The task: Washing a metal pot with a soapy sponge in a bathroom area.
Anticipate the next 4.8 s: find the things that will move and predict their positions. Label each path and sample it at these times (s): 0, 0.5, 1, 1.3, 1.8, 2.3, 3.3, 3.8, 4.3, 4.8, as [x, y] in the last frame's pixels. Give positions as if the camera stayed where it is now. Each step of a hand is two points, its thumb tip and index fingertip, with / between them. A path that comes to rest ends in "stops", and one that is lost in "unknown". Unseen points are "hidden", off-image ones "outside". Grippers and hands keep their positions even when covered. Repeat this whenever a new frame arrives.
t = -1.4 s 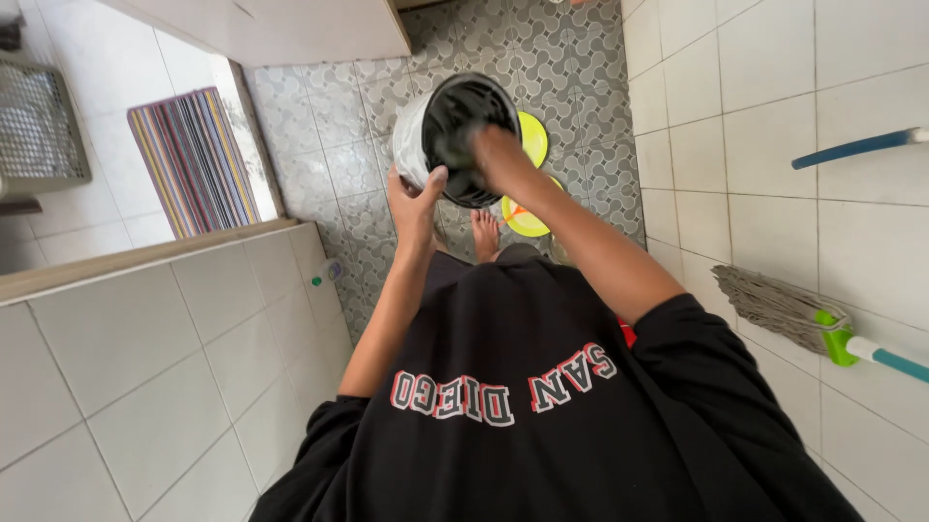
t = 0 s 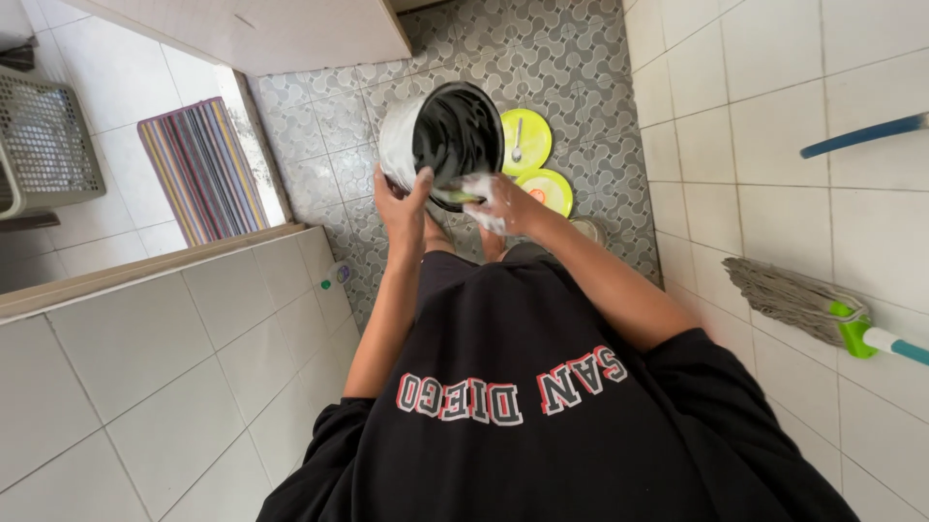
metal pot with black interior: [441, 145] [489, 138] [486, 139] [484, 149] [469, 136] [461, 133] [472, 160] [459, 155] [451, 162] [451, 162]
soapy yellow-green sponge: [463, 193] [489, 123] [482, 110] [481, 114] [479, 122] [470, 142] hidden hidden hidden hidden
left hand: [430, 172]/[394, 149] [477, 170]/[439, 143] [466, 168]/[437, 143] [466, 173]/[433, 151] [474, 169]/[420, 132] [459, 163]/[413, 135] [441, 171]/[422, 155] [465, 172]/[416, 152] [438, 178]/[390, 137] [429, 185]/[402, 128]
right hand: [467, 206]/[455, 185] [481, 148]/[480, 127] [486, 135]/[486, 128] [467, 173]/[462, 150] [473, 156]/[470, 141] [474, 166]/[472, 153] [469, 183]/[460, 171] [479, 163]/[464, 145] [468, 153]/[465, 142] [486, 127]/[454, 141]

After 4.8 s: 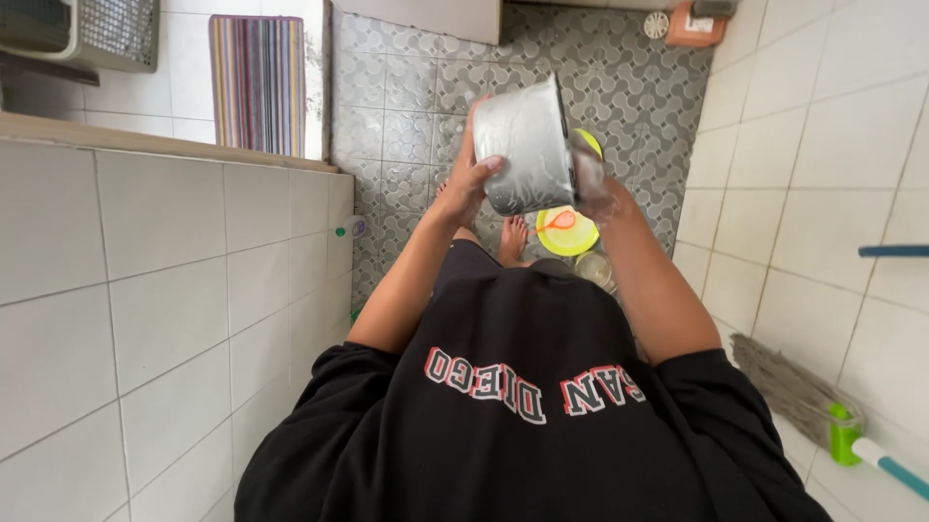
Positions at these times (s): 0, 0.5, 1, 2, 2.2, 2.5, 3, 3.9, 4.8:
metal pot with black interior: [524, 146] [517, 168] [533, 155] [518, 180] [524, 171] [532, 163] [522, 116] [511, 98] [574, 156]
soapy yellow-green sponge: hidden hidden hidden [504, 123] [515, 102] [558, 79] [604, 100] [604, 89] hidden
left hand: [499, 162]/[485, 98] [483, 158]/[497, 130] [498, 154]/[502, 109] [522, 189]/[483, 125] [489, 161]/[496, 131] [474, 143]/[509, 138] [450, 125]/[488, 112] [498, 154]/[496, 159] [543, 140]/[529, 104]
right hand: [568, 124]/[529, 128] [529, 185]/[517, 141] [541, 164]/[527, 129] [526, 128]/[517, 111] [543, 86]/[531, 91] [591, 63]/[584, 87] [582, 110]/[592, 99] [591, 121]/[613, 99] [531, 162]/[532, 146]

